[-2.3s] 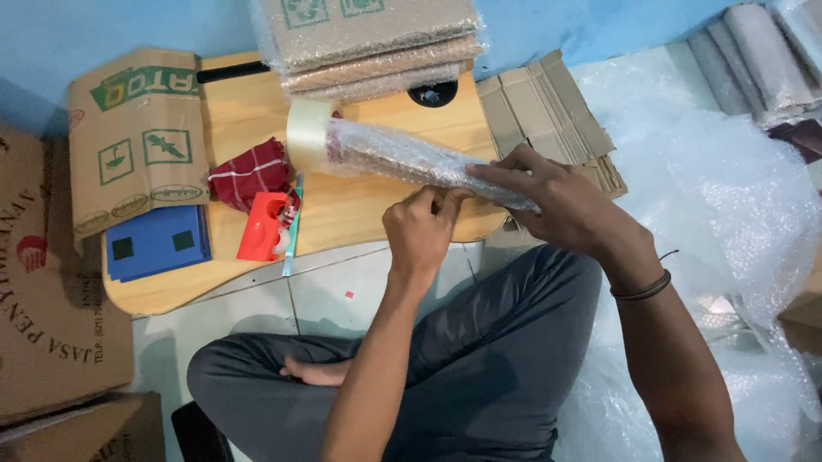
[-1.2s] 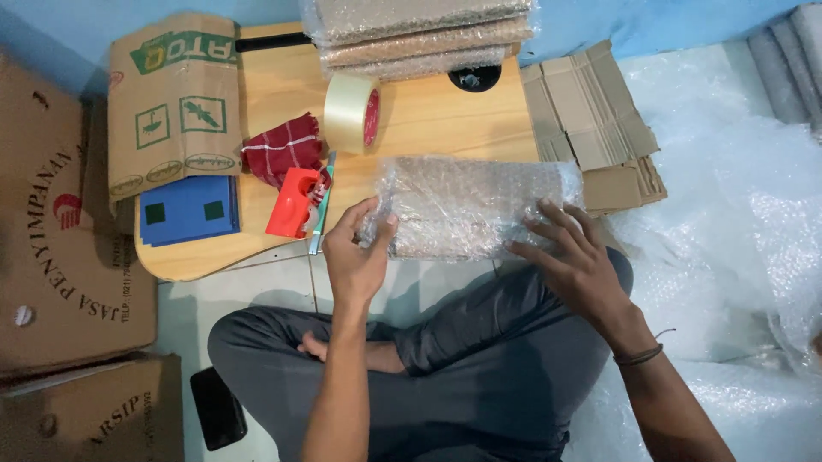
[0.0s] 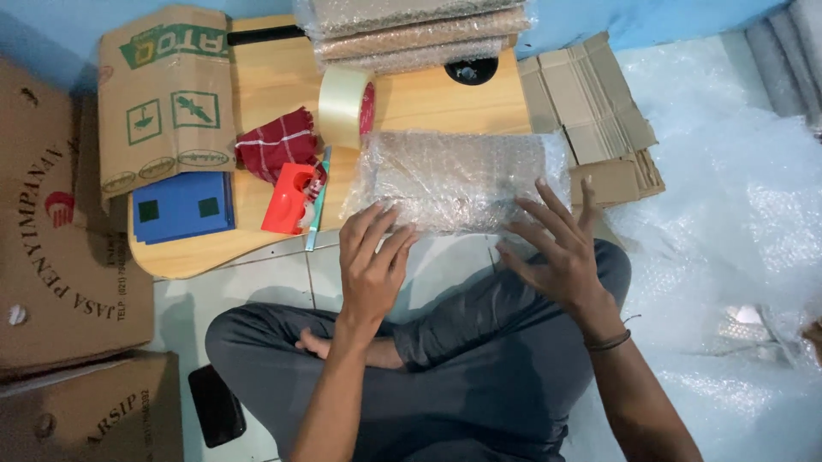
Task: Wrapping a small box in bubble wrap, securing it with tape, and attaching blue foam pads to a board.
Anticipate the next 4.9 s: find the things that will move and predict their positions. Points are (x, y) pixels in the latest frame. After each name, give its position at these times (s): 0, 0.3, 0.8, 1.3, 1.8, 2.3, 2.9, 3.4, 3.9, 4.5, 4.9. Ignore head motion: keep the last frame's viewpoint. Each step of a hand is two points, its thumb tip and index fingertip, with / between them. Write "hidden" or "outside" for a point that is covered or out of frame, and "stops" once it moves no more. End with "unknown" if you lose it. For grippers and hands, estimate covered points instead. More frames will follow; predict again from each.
red tape dispenser: (289, 198) (289, 198) (289, 198) (290, 205) (292, 215) (386, 315) (411, 344) (404, 320) (394, 316) stops
left hand: (417, 232)/(412, 224) (413, 221)/(407, 217) (337, 217)/(286, 188) (335, 235)/(291, 199) (320, 245)/(278, 208) (376, 337)/(383, 288) (352, 303)/(367, 308) (421, 348)/(403, 298) (386, 331)/(388, 296) (387, 336)/(381, 296) (391, 343)/(381, 297)
right hand: (501, 242)/(505, 224) (503, 226)/(502, 217) (508, 226)/(511, 226) (433, 254)/(431, 250) (426, 257)/(420, 251) (420, 302)/(405, 285) (447, 310)/(442, 312) (452, 307)/(452, 303) (469, 304)/(469, 316) (463, 309)/(480, 316) (461, 311)/(482, 317)

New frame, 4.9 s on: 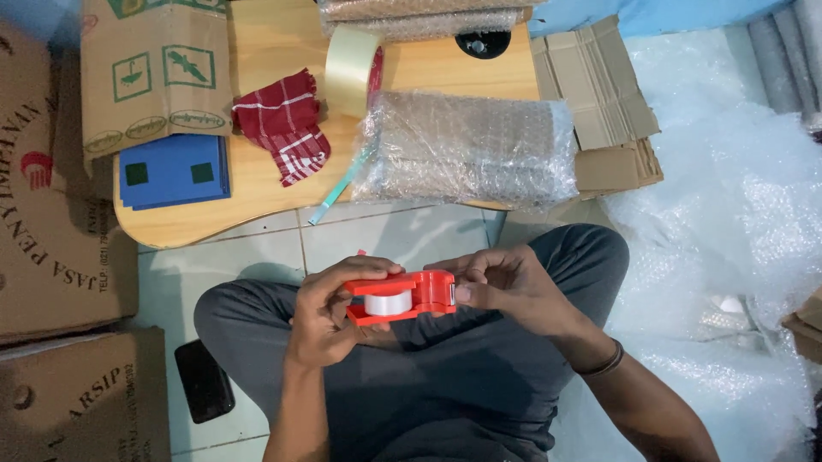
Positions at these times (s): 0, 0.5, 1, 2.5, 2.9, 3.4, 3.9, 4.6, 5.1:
red tape dispenser: (399, 298) (405, 297) (370, 288) (276, 175) stops
left hand: (391, 321)/(382, 274) (394, 326)/(390, 276) (357, 322)/(361, 266) (397, 212)/(395, 189) (403, 197)/(413, 190) (398, 198)/(412, 197) (406, 200)/(408, 189) (403, 198)/(409, 182) (396, 196)/(414, 180)
right hand: (463, 290)/(483, 298) (464, 293)/(481, 301) (483, 269)/(497, 286) (420, 244)/(418, 234) (423, 244)/(421, 234) (425, 221)/(417, 223) (422, 206)/(414, 227) (420, 207)/(411, 226) (419, 215)/(414, 224)

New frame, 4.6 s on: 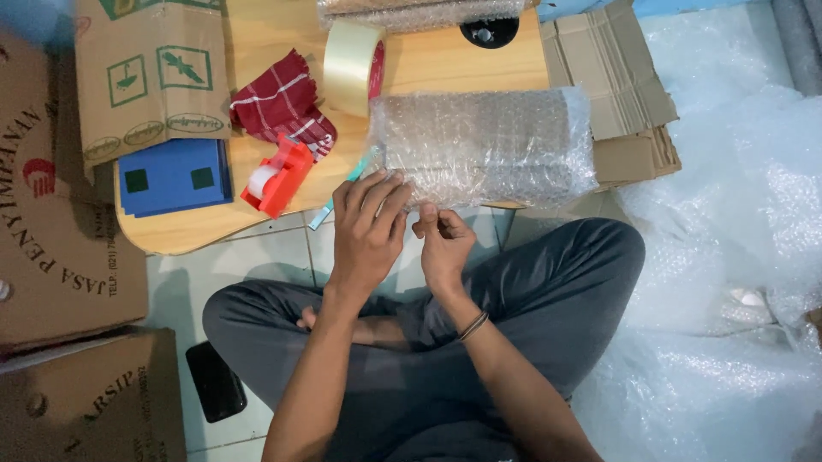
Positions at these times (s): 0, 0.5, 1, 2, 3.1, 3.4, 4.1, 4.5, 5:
bubble-wrapped cardboard box: (480, 149) (481, 150) (485, 155) (488, 183) (480, 197) (477, 197) (576, 117) (505, 129) (504, 135)
left hand: (408, 197)/(414, 181) (401, 195)/(419, 178) (408, 207)/(431, 192) (394, 215)/(422, 207) (376, 229)/(365, 216) (398, 219)/(374, 209) (456, 290)/(445, 248) (417, 210)/(390, 160) (466, 121)/(422, 44)
right hand: (427, 204)/(418, 224) (426, 212)/(421, 221) (438, 215)/(427, 221) (429, 227)/(413, 234) (554, 194)/(558, 211) (580, 198)/(596, 202) (640, 148)/(672, 106) (536, 132)/(645, 28) (524, 138)/(639, 80)

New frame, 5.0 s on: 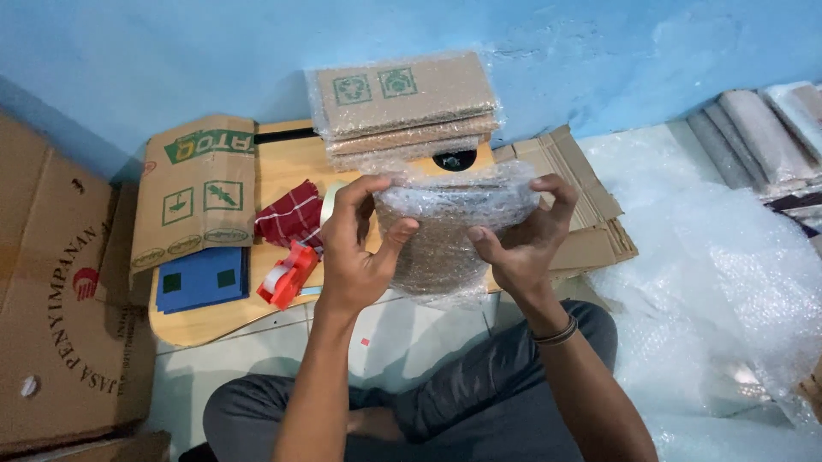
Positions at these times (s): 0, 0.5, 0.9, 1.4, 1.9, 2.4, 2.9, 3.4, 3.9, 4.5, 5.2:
bubble-wrapped cardboard box: (450, 228) (445, 230) (442, 240) (448, 244) (445, 246) (449, 243) (449, 233) (471, 207) (426, 237) (398, 77) (390, 77)
left hand: (420, 220)/(387, 175) (412, 217)/(407, 200) (411, 206)/(412, 212) (415, 215)/(429, 209) (472, 274)/(433, 237) (459, 245)/(437, 222) (442, 227)/(431, 194) (379, 307)/(352, 253) (357, 292)/(322, 261) (325, 87)/(309, 84) (336, 84)/(312, 88)
right hand: (465, 230)/(536, 188) (477, 227)/(500, 196) (480, 201)/(493, 208) (469, 199)/(475, 196) (467, 226)/(476, 224) (470, 224)/(474, 221) (464, 265)/(472, 218) (535, 213)/(508, 216) (511, 253)/(498, 236) (481, 52)/(484, 83) (458, 70)/(493, 73)

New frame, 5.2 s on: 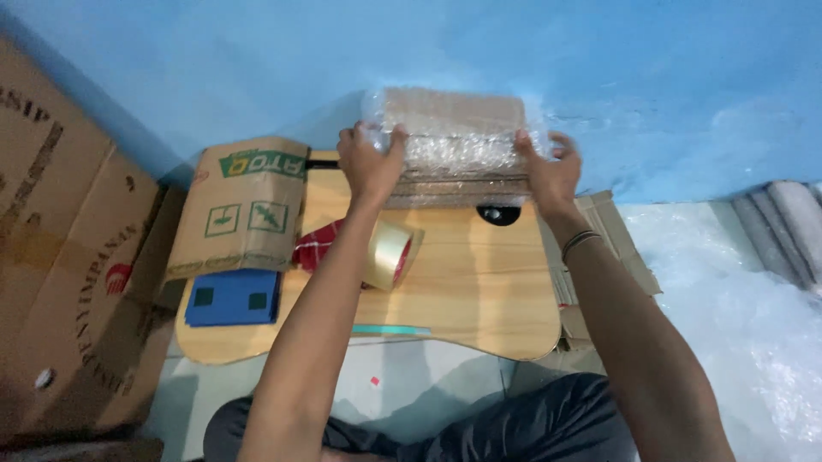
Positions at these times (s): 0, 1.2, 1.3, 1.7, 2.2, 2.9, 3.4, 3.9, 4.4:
bubble-wrapped cardboard box: (455, 131) (468, 157) stops
clear bubble wrap sheet: hidden outside outside outside outside outside (595, 375) (567, 312) (477, 314)
left hand: (403, 130)/(378, 129) outside outside outside outside outside (538, 300)/(526, 292) (428, 246)/(408, 235) (393, 270)/(397, 279)
right hand: (519, 132)/(550, 139) outside outside outside outside outside (631, 412)/(633, 366) (740, 313)/(730, 317) (512, 320)/(518, 302)

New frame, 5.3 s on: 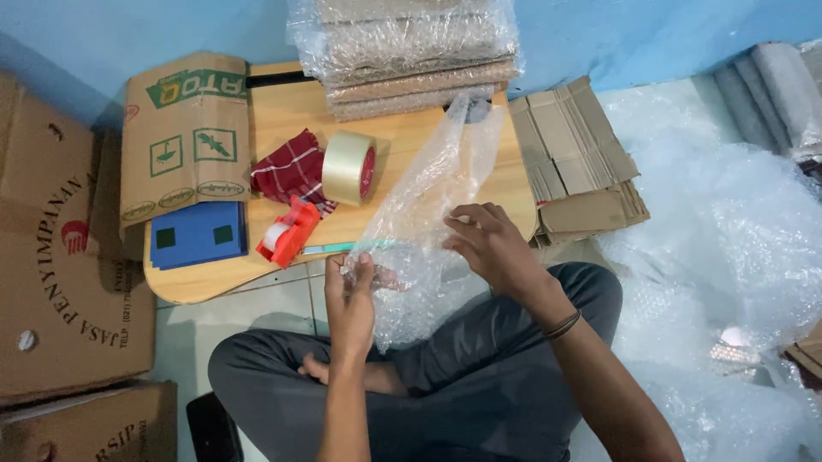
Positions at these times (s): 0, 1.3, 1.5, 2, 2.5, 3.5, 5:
clear bubble wrap sheet: (424, 225) (438, 215) (437, 202) (454, 193) (457, 195) (458, 187) (478, 199)
left hand: (373, 252)/(358, 241) (362, 280)/(308, 267) (462, 230)/(476, 213) (487, 244)/(476, 183) (493, 246)/(479, 181) (539, 233)/(514, 201) (518, 196)/(521, 175)
right hand: (446, 242)/(444, 223) (518, 191)/(519, 210) (516, 186)/(509, 210) (544, 188)/(525, 205) (547, 191)/(532, 200) (539, 194)/(524, 200) (563, 227)/(543, 228)

